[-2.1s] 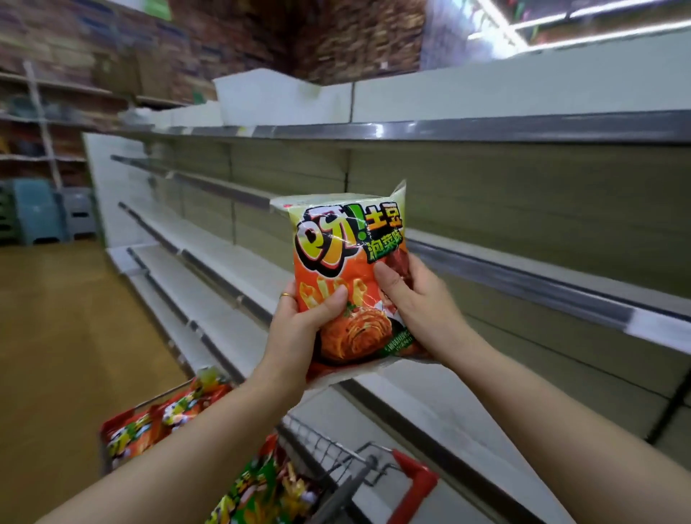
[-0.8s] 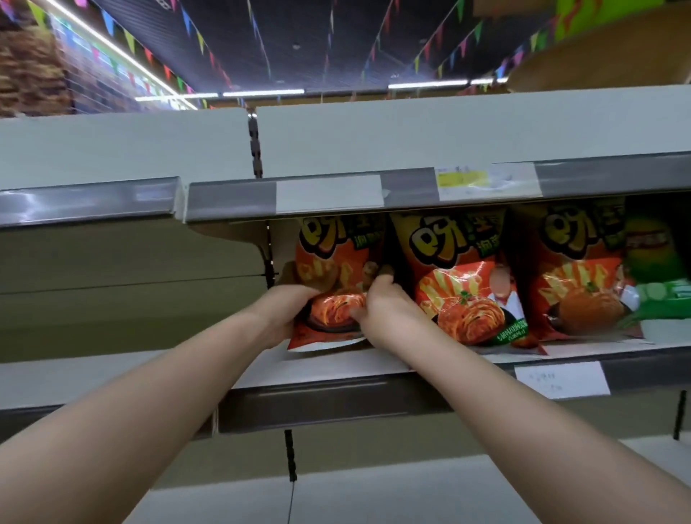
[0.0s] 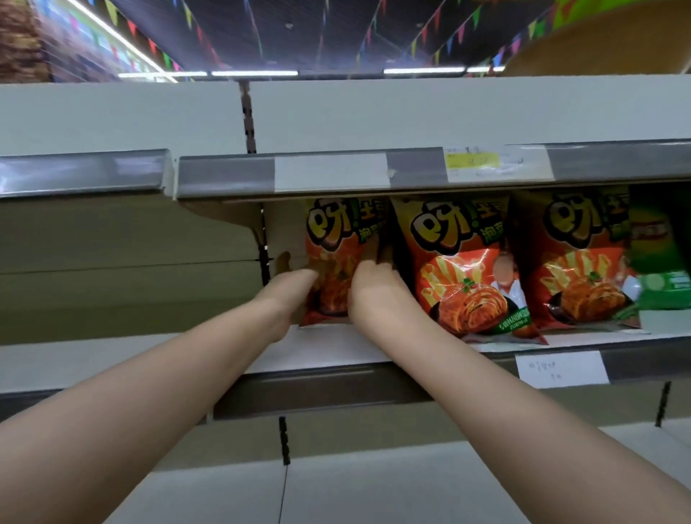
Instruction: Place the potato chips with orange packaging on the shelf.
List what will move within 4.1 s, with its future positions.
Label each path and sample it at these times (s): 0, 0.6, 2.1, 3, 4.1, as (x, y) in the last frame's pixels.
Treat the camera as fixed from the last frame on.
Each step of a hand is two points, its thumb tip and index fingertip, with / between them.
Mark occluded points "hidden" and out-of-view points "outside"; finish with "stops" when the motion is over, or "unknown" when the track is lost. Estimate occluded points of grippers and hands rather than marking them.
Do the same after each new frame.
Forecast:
orange potato chip bag: (343, 259) (325, 286) stops
left hand: (327, 274)/(316, 275) (10, 453)/outside unknown
right hand: (356, 293)/(361, 267) (64, 359)/(55, 343) unknown

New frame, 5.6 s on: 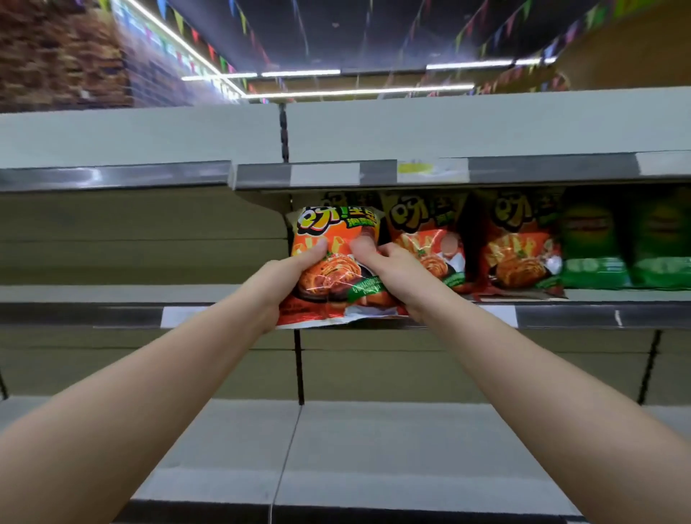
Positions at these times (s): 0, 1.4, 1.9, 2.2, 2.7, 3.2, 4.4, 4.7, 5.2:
orange potato chip bag: (337, 265) (357, 264) (347, 265) (348, 264) (352, 263) (341, 262) (330, 256) (324, 246) (324, 246)
right hand: (345, 235)/(363, 247) (341, 230)/(354, 251) (326, 214)/(342, 243) unknown

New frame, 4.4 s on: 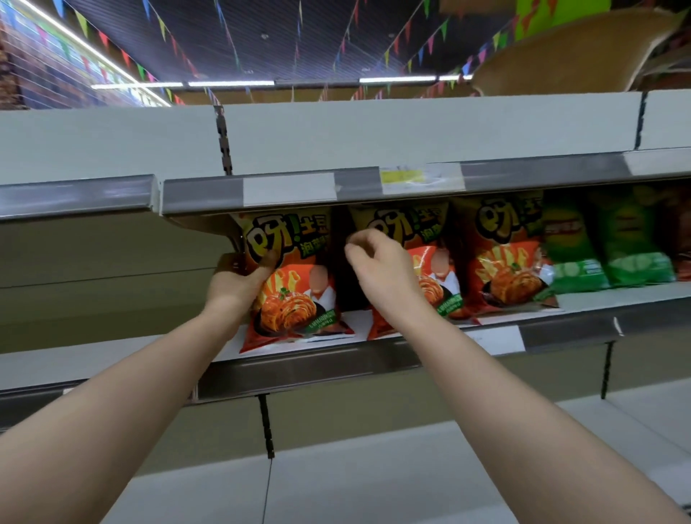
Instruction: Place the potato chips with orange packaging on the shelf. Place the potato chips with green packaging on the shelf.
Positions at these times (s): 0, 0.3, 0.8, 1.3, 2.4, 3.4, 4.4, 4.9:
green potato chip bag: hidden hidden hidden hidden hidden hidden (78, 313) (172, 272)
left hand: (272, 250)/(255, 261) (237, 264)/(210, 278) (158, 395)/(152, 391) unknown
right hand: (350, 245)/(341, 243) (358, 276)/(344, 266) (251, 342)/(234, 336) outside unknown

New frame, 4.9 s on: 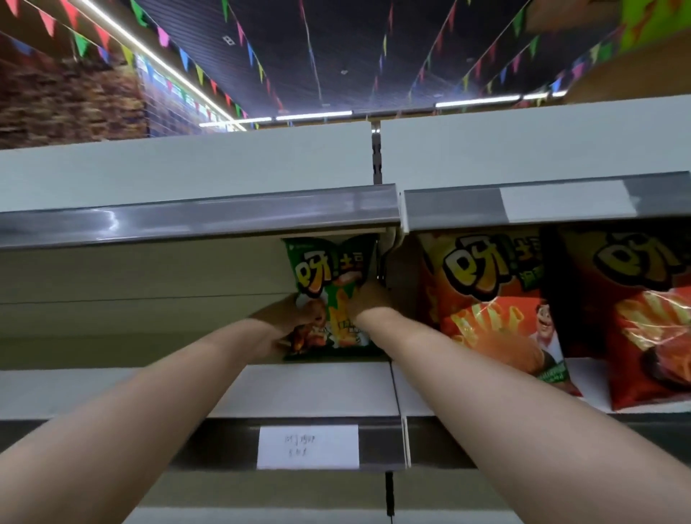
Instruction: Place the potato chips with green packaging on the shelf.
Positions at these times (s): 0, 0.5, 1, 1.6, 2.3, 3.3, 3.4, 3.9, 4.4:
green potato chip bag: (333, 296) (333, 290) (331, 297) (133, 426) hidden hidden hidden hidden hidden
left hand: (327, 307)/(317, 313) (328, 300)/(319, 306) (310, 300)/(286, 288) outside unknown
right hand: (347, 294)/(355, 292) (346, 289)/(349, 293) (305, 275)/(317, 272) outside unknown

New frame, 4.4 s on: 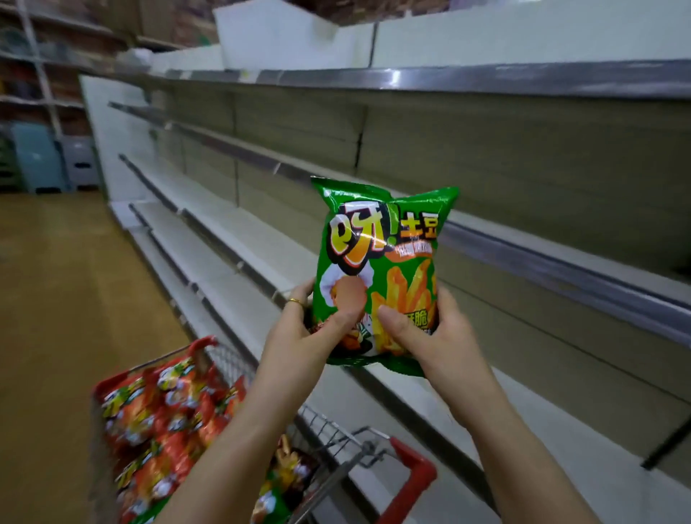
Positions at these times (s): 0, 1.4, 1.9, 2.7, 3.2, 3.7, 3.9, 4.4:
green potato chip bag: (378, 276) outside outside stops
green potato chip bag: (270, 502) (270, 502) (270, 502) (270, 502) (239, 501) (248, 504) (248, 496) (243, 429)
left hand: (369, 299)/(348, 277) outside outside (221, 392)/(210, 381) (185, 479)/(176, 478) (180, 498)/(172, 503) (187, 493)/(180, 497) (220, 422)/(196, 437)
right hand: (380, 315)/(393, 281) outside outside (252, 352)/(253, 336) (226, 469)/(243, 457) (236, 505)/(265, 487) (233, 495)/(266, 476) (234, 435)/(254, 421)

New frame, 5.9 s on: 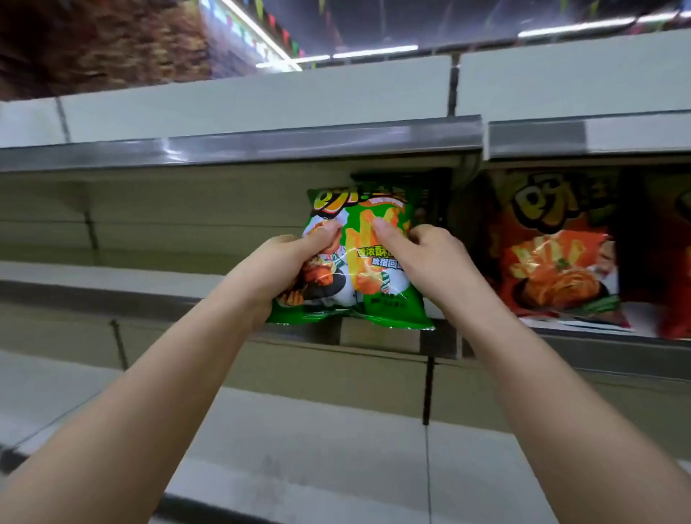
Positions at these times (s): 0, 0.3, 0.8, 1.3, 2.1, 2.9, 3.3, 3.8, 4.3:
green potato chip bag: (354, 257) (382, 239) (393, 238) (391, 246) hidden hidden hidden hidden hidden
left hand: (340, 230)/(343, 256) (374, 235)/(362, 241) (390, 253)/(371, 255) (304, 303)/(274, 277) outside outside outside outside outside
right hand: (373, 216)/(388, 250) (394, 225)/(415, 236) (412, 244)/(430, 250) (318, 283)/(320, 258) outside outside outside outside outside

